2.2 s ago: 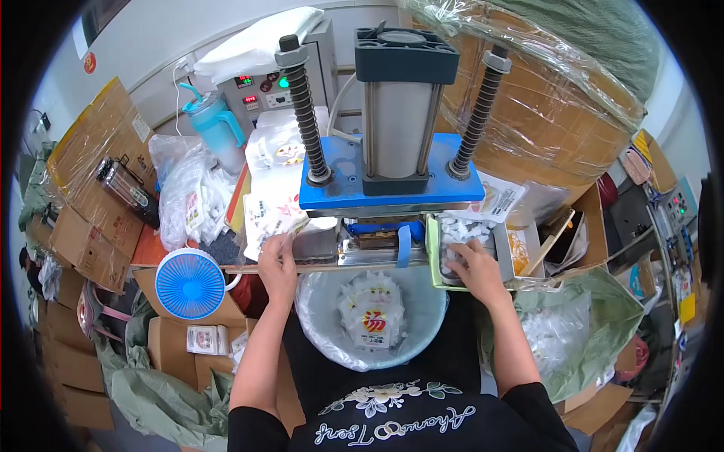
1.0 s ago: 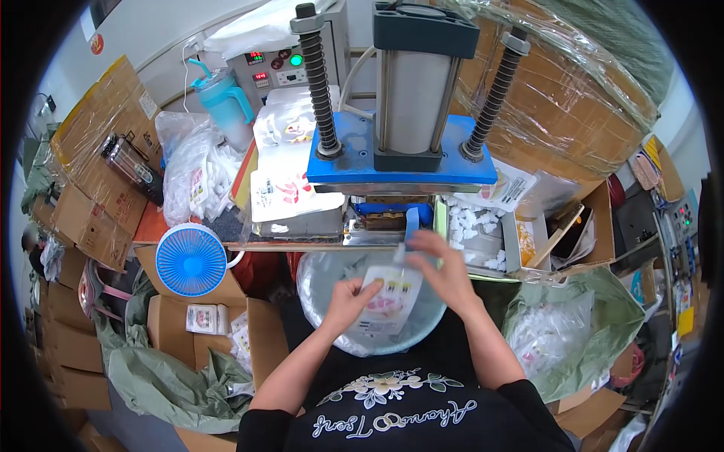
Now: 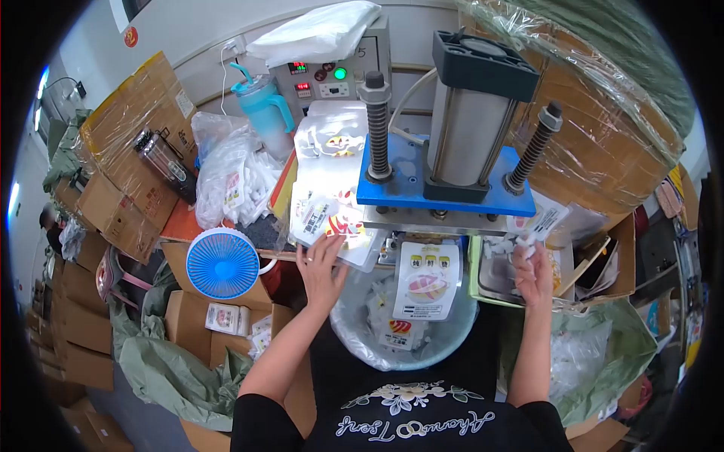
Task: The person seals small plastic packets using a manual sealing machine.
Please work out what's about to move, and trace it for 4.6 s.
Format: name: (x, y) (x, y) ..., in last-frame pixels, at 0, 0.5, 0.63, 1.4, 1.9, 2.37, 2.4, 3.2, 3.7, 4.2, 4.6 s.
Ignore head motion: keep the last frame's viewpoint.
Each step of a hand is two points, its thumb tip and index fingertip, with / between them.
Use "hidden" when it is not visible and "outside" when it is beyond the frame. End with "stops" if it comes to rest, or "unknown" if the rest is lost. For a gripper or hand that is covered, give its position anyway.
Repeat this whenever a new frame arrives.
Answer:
printed plastic pouch: (337, 229) (357, 256) (390, 285) (418, 300) (427, 278) (427, 278) (427, 278) (427, 278) (427, 278) (427, 278) hidden
printed plastic pouch: hidden (331, 210) (331, 210) (331, 210) (331, 210) (332, 241) (337, 243) (417, 298) (426, 279) stops
printed plastic pouch: hidden hidden hidden hidden hidden hidden hidden (333, 207) (333, 207) (338, 247) (404, 302)
handful of white plastic spouts: (525, 245) (530, 253) (529, 252) (482, 269) (509, 255) (495, 258) (493, 259) (485, 272) (499, 250) (487, 258) (434, 289)
left hand: (350, 267)/(343, 238) (347, 278)/(346, 265) (384, 295)/(381, 291) (416, 295)/(413, 300) (410, 255)/(408, 263) (346, 263)/(344, 247) (342, 258)/(341, 250) (420, 285)/(419, 290) (387, 236)/(388, 239) (349, 257)/(348, 253) (402, 307)/(399, 308)
right hand: (536, 243)/(522, 238) (539, 242)/(526, 231) (536, 246)/(521, 234) (458, 268)/(454, 254) (518, 251)/(508, 240) (506, 256)/(500, 251) (505, 257)/(500, 254) (465, 264)/(466, 245) (510, 254)/(499, 246) (497, 258)/(492, 255) (432, 296)/(429, 288)

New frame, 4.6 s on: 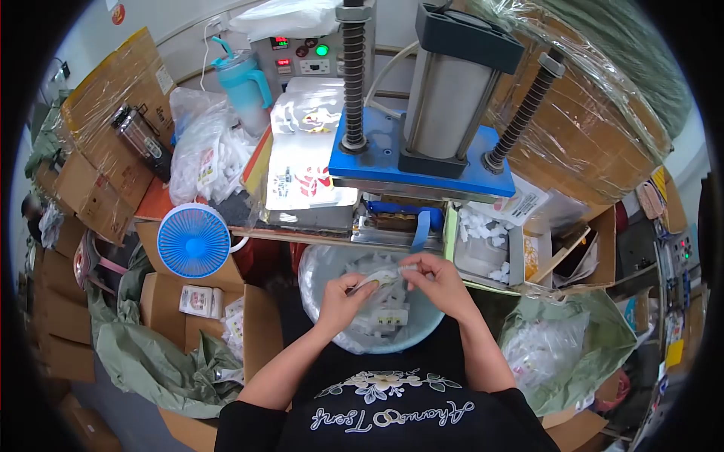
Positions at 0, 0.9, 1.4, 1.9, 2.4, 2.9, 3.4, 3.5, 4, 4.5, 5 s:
printed plastic pouch: (377, 281) (389, 295) (385, 295) (403, 266) (401, 254) (401, 254) hidden hidden hidden hidden hidden
printed plastic pouch: (308, 184) (308, 184) (308, 184) (308, 184) (309, 212) (382, 283) (404, 269) (405, 265) (401, 254) (401, 254) hidden
printed plastic pouch: hidden hidden hidden hidden hidden (308, 191) (308, 191) (308, 191) (314, 204) (375, 268) (389, 280)
handful of white plastic spouts: hidden hidden hidden hidden hidden hidden hidden hidden (488, 236) (443, 253) (461, 246)
left hand: (374, 286)/(372, 287) (383, 284)/(382, 281) (383, 279)/(382, 281) (390, 231)/(394, 239) (322, 242)/(321, 219) (376, 285)/(373, 284) (397, 240)/(399, 244) (398, 239)/(400, 241) (331, 240)/(326, 212) (377, 280)/(375, 279) (385, 261)/(385, 268)
right hand: (406, 275)/(402, 267) (415, 261)/(407, 259) (414, 257)/(406, 244) (485, 234)/(477, 219) (481, 234)/(478, 225) (410, 263)/(406, 251) (464, 242)/(471, 216) (464, 246)/(468, 226) (499, 224)/(491, 220) (425, 248)/(424, 245) (441, 240)/(438, 226)

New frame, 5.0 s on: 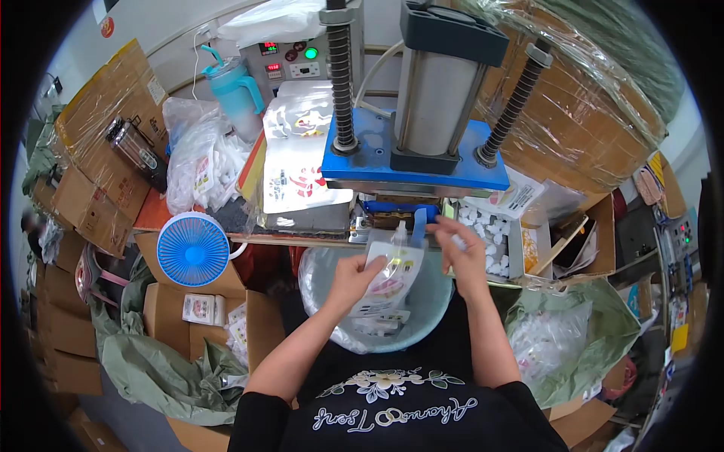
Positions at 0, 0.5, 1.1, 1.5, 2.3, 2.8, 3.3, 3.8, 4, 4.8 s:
printed plastic pouch: (388, 279) (395, 259) (395, 259) (395, 259) hidden hidden hidden hidden hidden hidden
printed plastic pouch: (303, 185) (303, 185) (338, 240) (383, 285) (398, 256) (398, 256) (398, 256) hidden hidden hidden
printed plastic pouch: hidden hidden hidden (301, 188) (301, 188) (317, 232) (379, 290) (402, 265) (397, 247) (397, 247)
printed plastic pouch: hidden hidden hidden hidden hidden hidden (301, 192) (301, 192) (301, 192) (384, 283)
handful of white plastic spouts: (458, 242) (479, 239) (468, 242) (420, 267) (467, 229) (457, 235) (397, 273) hidden hidden hidden
left hand: (383, 261)/(384, 268) (366, 220)/(366, 223) (335, 255)/(335, 251) (376, 290)/(371, 295) (352, 214)/(354, 216) (317, 252)/(320, 240) (374, 292)/(372, 292) (393, 232)/(396, 235) (360, 220)/(348, 209) (379, 288)/(375, 290)
right hand: (438, 236)/(434, 223) (486, 228)/(473, 217) (458, 239)/(456, 232) (407, 269)/(405, 260) (481, 230)/(470, 216) (468, 232)/(466, 229) (396, 278)/(389, 269) (488, 228)/(479, 222) (485, 231)/(475, 222) (407, 265)/(405, 252)

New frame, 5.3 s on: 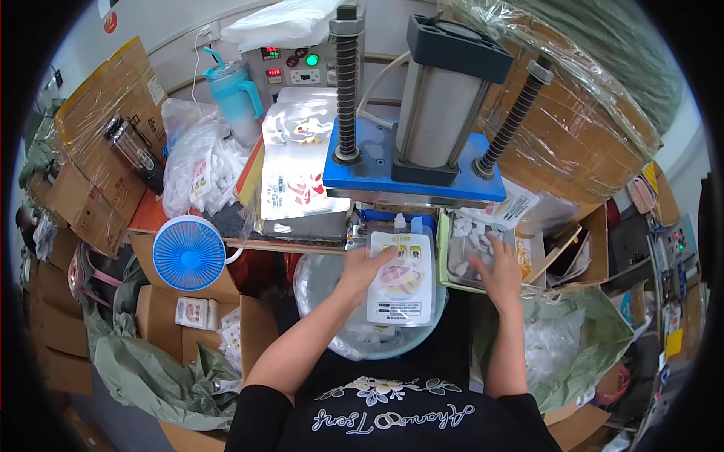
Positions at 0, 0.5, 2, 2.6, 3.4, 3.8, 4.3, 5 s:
printed plastic pouch: (301, 192) (301, 192) (385, 300) (392, 266) (392, 266) hidden hidden hidden
printed plastic pouch: hidden hidden (300, 191) (300, 191) (364, 271) (384, 304) (401, 273) (398, 267)
handful of white plastic spouts: hidden (461, 238) (433, 265) (477, 248) (423, 254) (419, 279) (468, 244) (468, 244)
left hand: (393, 250)/(395, 251) (352, 223)/(348, 218) (376, 290)/(374, 293) (367, 233)/(368, 242) (365, 285)/(362, 280) (374, 299)/(372, 299) (388, 244)/(392, 248) (323, 179)/(318, 160)
right hand: (474, 257)/(489, 234) (454, 249)/(457, 241) (417, 260)/(415, 253) (483, 238)/(474, 233) (432, 247)/(428, 256) (407, 277)/(408, 276) (479, 235)/(467, 226) (477, 237)/(470, 232)

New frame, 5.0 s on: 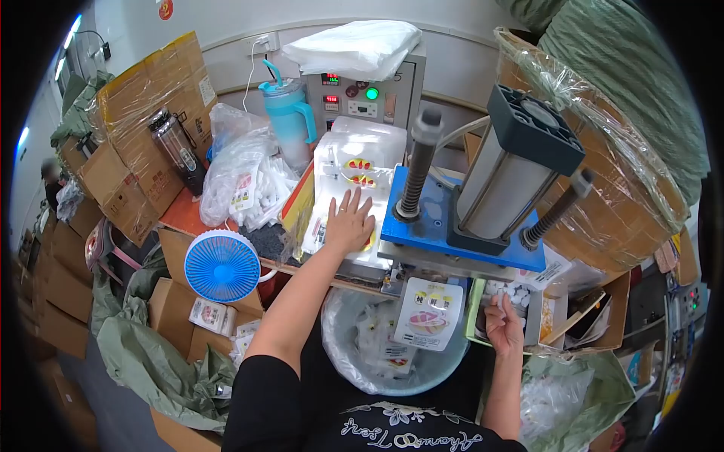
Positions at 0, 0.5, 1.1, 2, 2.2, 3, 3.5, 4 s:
printed plastic pouch: (345, 229) (343, 256) (405, 337) (429, 313) (429, 313) (429, 313) (429, 313) hidden
printed plastic pouch: hidden hidden (351, 253) (350, 251) (348, 266) (333, 247) (342, 254) (403, 343)
handful of white plastic spouts: (499, 302) (494, 302) (437, 327) hidden hidden hidden hidden hidden
left hand: (369, 219)/(366, 198) (342, 285)/(354, 263) (405, 343)/(404, 337) (381, 276)/(368, 248) (350, 290)/(352, 274) (343, 266)/(351, 256) (347, 278)/(356, 266) (397, 341)/(397, 337)
right hand: (509, 296)/(502, 291) (504, 298)/(499, 297) (439, 331)/(438, 322) (509, 300)/(502, 293) (497, 301)/(493, 293) (478, 305)/(475, 302) (484, 302)/(478, 298) (432, 332)/(428, 323)

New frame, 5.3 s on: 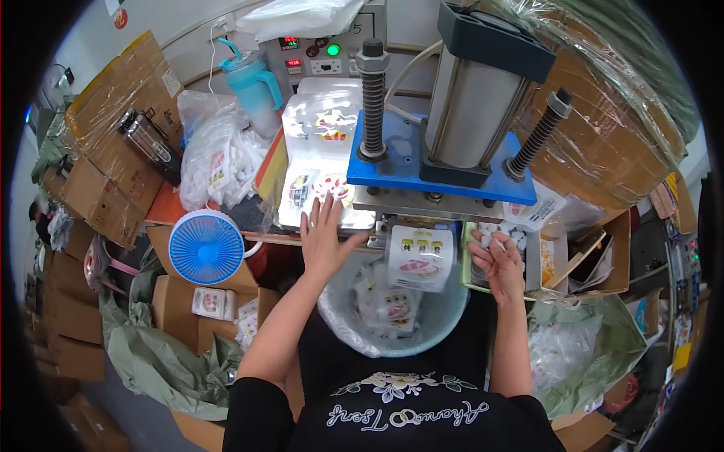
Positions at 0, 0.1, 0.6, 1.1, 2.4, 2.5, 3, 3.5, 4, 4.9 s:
printed plastic pouch: (325, 198) (328, 214) (285, 184) (323, 205) (402, 312) (405, 301) (418, 269) (417, 260) (417, 260) hidden
printed plastic pouch: hidden hidden hidden hidden (327, 205) (327, 205) (327, 205) (327, 217) (341, 224) (419, 278)
left hand: (358, 235)/(339, 202) (342, 248)/(339, 222) (286, 188)/(281, 187) (332, 223)/(322, 220) (394, 303)/(391, 303) (400, 287)/(400, 289) (413, 240)/(414, 245) (329, 240)/(334, 224) (332, 237)/(327, 236) (409, 247)/(411, 255)
right hand: (495, 241)/(492, 234) (495, 240)/(492, 233) (479, 247)/(477, 241) (479, 248)/(478, 242) (422, 286)/(417, 274) (430, 272)/(427, 256) (483, 244)/(491, 219) (495, 235)/(492, 231) (484, 247)/(482, 236) (491, 237)/(484, 225)

